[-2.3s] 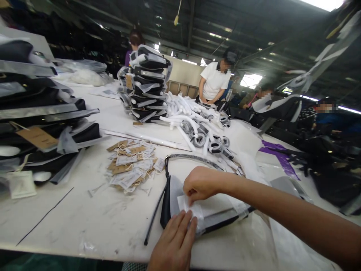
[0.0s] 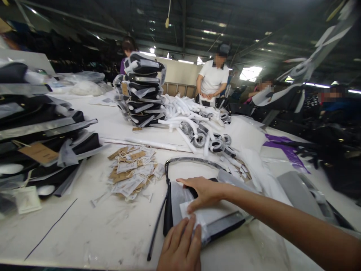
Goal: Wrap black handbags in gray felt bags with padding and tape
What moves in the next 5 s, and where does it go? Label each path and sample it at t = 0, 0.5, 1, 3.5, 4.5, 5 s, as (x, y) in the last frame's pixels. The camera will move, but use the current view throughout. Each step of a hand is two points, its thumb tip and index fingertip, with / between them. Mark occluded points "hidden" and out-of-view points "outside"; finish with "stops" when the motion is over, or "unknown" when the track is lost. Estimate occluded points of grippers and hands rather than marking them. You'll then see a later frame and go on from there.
black handbag in gray felt wrap: (204, 211) (204, 211) (216, 218) (266, 269) outside outside
left hand: (193, 245)/(200, 228) (191, 247)/(199, 227) (194, 252)/(200, 233) (210, 185)/(205, 174) (244, 226)/(207, 174) unknown
right hand: (190, 216)/(177, 181) (182, 202)/(181, 194) (194, 189)/(188, 183) (247, 220)/(249, 212) unknown

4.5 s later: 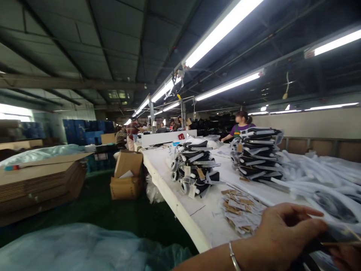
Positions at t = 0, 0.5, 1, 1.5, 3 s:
black handbag in gray felt wrap: (333, 260) outside outside outside outside

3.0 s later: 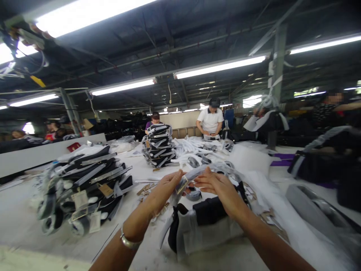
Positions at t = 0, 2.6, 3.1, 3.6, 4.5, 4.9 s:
black handbag in gray felt wrap: (206, 222) hidden hidden (184, 219) (203, 221) (203, 230)
coiled wrapped shoulder strap: hidden hidden hidden hidden (238, 224) (213, 200)

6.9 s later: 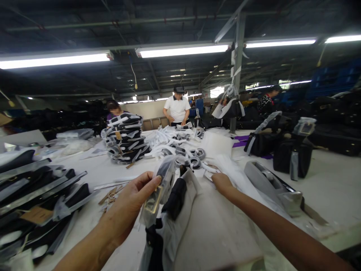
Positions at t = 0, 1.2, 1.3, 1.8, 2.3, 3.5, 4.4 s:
black handbag in gray felt wrap: (172, 218) (178, 227) (176, 228) (178, 235) (173, 241) (169, 241) (175, 234)
brown and white cardboard strip: hidden (187, 194) (186, 195) (181, 192) hidden (159, 185) (171, 182)
left hand: (161, 178)/(160, 185) (163, 177)/(163, 184) (163, 177)/(162, 184) (174, 180)/(168, 187) (176, 186)/(169, 191) (172, 182)/(169, 168) (178, 187)/(174, 183)

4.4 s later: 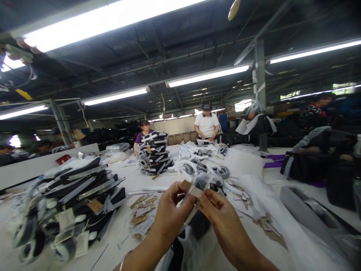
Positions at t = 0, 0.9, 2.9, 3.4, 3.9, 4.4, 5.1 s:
black handbag in gray felt wrap: (195, 233) (204, 231) (210, 229) (200, 234) (195, 234) (192, 246) (194, 244)
brown and white cardboard strip: (192, 190) (195, 193) (189, 193) (189, 193) (192, 196) (193, 200) (193, 203)
left hand: (198, 194)/(194, 191) (184, 209)/(190, 185) (190, 194)/(181, 185) (192, 193)/(185, 185) (194, 200)/(189, 189) (194, 207)/(189, 193) (197, 210)/(192, 198)
right hand: (200, 193)/(195, 189) (197, 192)/(196, 202) outside outside (268, 234)/(266, 243) (197, 203)/(199, 214) (196, 207)/(198, 205)

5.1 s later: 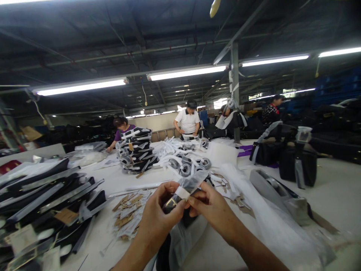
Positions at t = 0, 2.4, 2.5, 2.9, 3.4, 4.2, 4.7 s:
black handbag in gray felt wrap: (186, 230) (196, 215) stops
brown and white cardboard strip: (182, 193) (198, 175) stops
brown hang tag with string and white packet: hidden (151, 198) (153, 194) (165, 182) (167, 220) (174, 220) (182, 214)
left hand: (187, 199)/(181, 189) (152, 195)/(150, 199) (151, 189)/(149, 193) (158, 175)/(157, 180) (158, 179)/(160, 177) (154, 182)/(160, 176) (177, 172)/(179, 164)

